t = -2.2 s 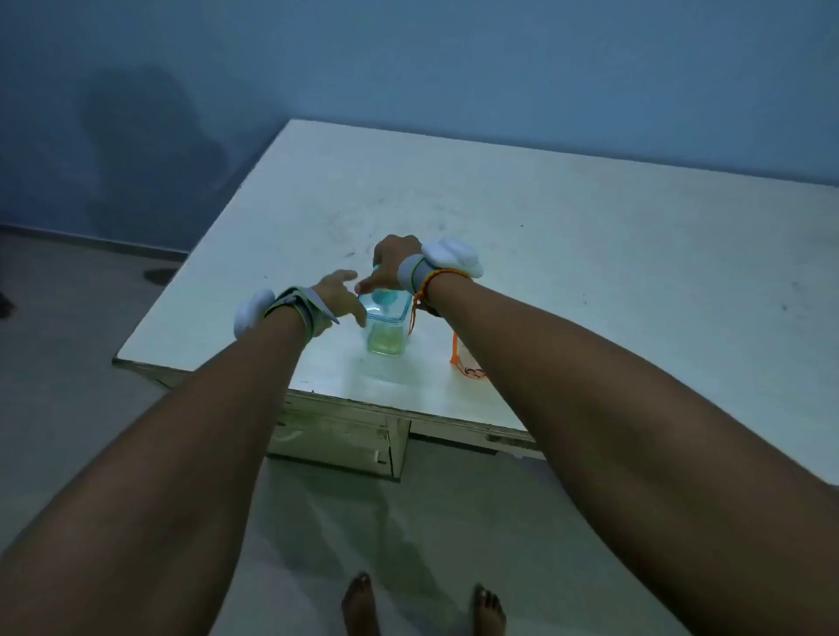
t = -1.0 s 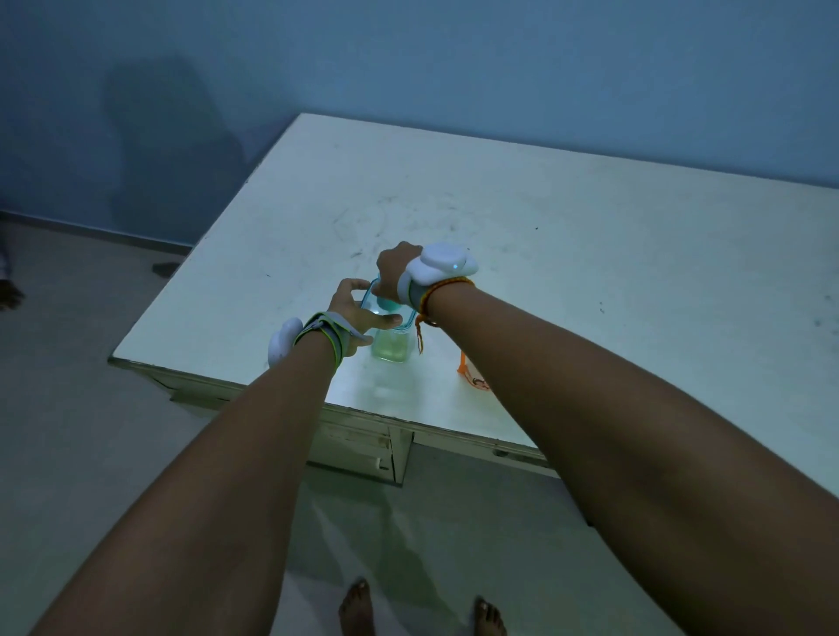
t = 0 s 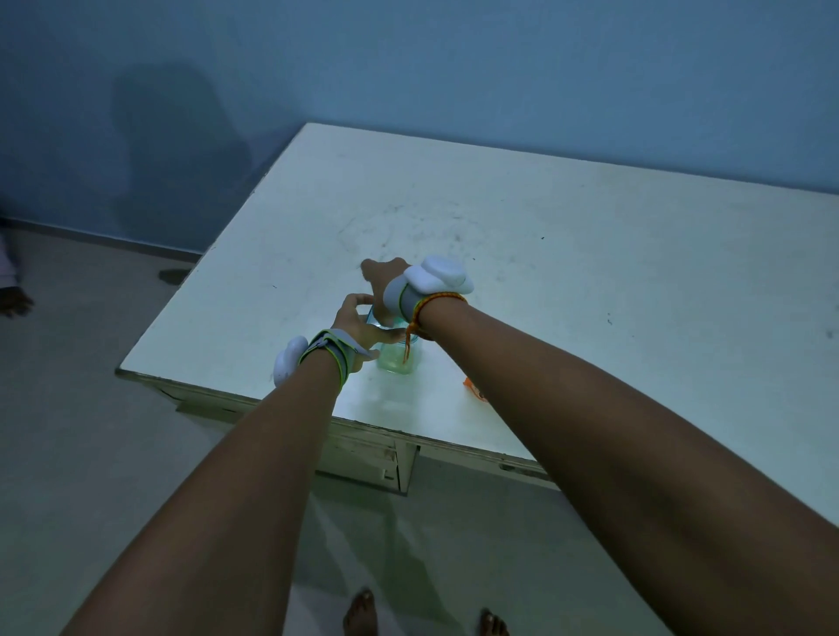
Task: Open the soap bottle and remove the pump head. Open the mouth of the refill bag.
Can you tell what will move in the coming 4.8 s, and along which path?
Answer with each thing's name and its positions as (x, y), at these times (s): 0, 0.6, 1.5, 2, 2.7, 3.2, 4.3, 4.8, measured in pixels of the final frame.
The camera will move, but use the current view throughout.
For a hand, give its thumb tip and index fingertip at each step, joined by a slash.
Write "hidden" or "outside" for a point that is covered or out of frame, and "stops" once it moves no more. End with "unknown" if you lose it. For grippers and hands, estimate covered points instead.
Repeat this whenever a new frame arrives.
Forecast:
teal pump head with tube: hidden hidden hidden hidden hidden (416, 261) (518, 324) (536, 353)
orange and white soap refill pouch: (473, 389) (473, 389) (473, 389) (473, 389) (473, 389) (473, 389) (473, 389) (511, 375)
left hand: (405, 337)/(381, 304) (397, 335)/(379, 305) (404, 332)/(379, 304) (404, 334)/(379, 304) (406, 333)/(379, 305) (408, 332)/(372, 305) (453, 372)/(458, 341) (479, 356)/(469, 347)
right hand: (384, 283)/(376, 274) (378, 290)/(387, 304) (386, 300)/(395, 297) (387, 291)/(384, 286) (389, 306)/(385, 288) (415, 266)/(398, 247) (512, 328)/(519, 309) (508, 317)/(512, 304)

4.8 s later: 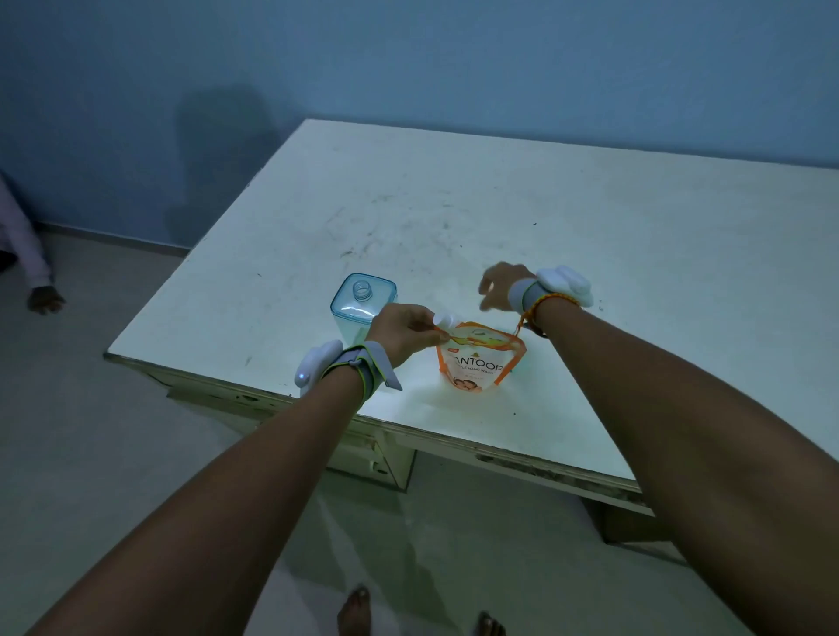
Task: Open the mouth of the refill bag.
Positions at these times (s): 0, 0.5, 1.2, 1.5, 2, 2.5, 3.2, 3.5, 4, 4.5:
teal pump head with tube: (502, 333) (519, 360) stops
left hand: (444, 338)/(437, 330) (440, 318)/(438, 321) (447, 323)/(437, 316) (447, 323)/(435, 322) (449, 325)/(436, 320) (448, 323)/(437, 333) (448, 322)/(426, 312) (445, 322)/(435, 300) (447, 332)/(434, 307) (447, 332)/(437, 309)
right hand: (481, 300)/(489, 288) (432, 279)/(447, 276) (430, 277)/(439, 288) (433, 284)/(446, 284) (425, 282)/(440, 297) (431, 284)/(447, 287) (425, 282)/(430, 277) (423, 275)/(422, 276) (413, 290)/(416, 281) (422, 290)/(424, 284)

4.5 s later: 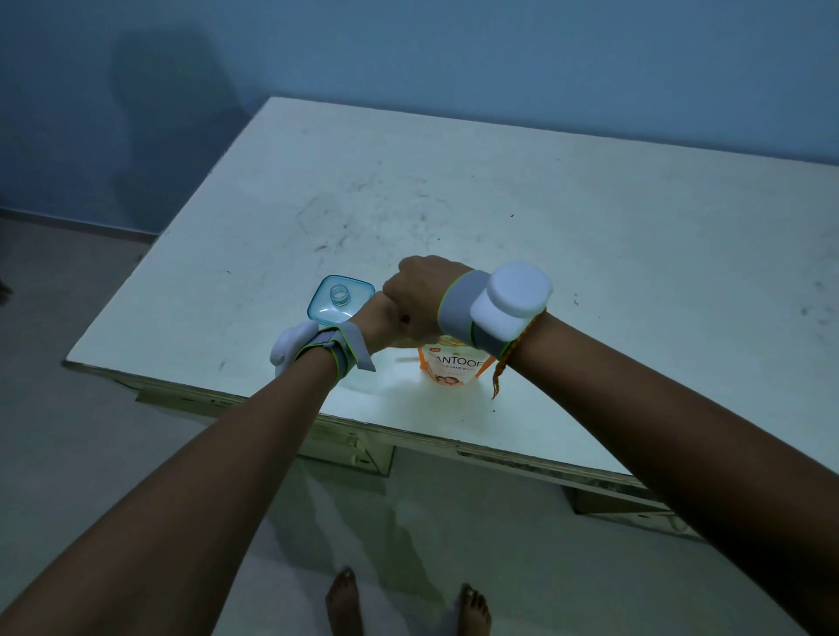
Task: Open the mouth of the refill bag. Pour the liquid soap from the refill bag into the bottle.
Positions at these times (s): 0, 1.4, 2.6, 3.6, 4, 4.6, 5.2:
orange and white soap refill pouch: (454, 361) (462, 354) (461, 352) (456, 340) (463, 274) (423, 239) (410, 255)
left hand: (428, 336)/(418, 311) (434, 344)/(431, 335) (457, 339)/(461, 318) (465, 297)/(459, 297) (459, 221)/(452, 220) (403, 209)/(393, 203) (351, 241)/(357, 234)
right hand: (403, 297)/(404, 289) (490, 297)/(491, 285) (472, 318)/(475, 306) (481, 289)/(476, 295) (487, 259)/(462, 310) (455, 248)/(426, 260) (447, 254)/(444, 258)

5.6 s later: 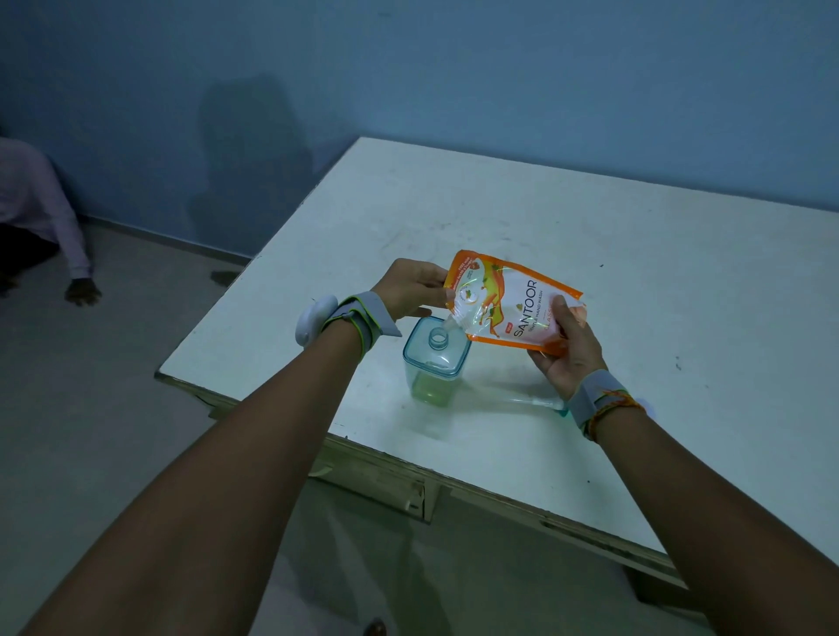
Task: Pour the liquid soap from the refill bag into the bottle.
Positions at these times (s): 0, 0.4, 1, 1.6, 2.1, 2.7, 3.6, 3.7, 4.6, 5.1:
left hand: (454, 296)/(459, 287) (450, 303)/(454, 288) (447, 303)/(450, 286) (442, 303)/(444, 287) (436, 308)/(437, 290) stops
right hand: (547, 298)/(549, 302) (550, 297)/(553, 301) (551, 291)/(559, 294) (552, 286)/(565, 288) (553, 282)/(571, 279) (551, 276)/(574, 270) stops

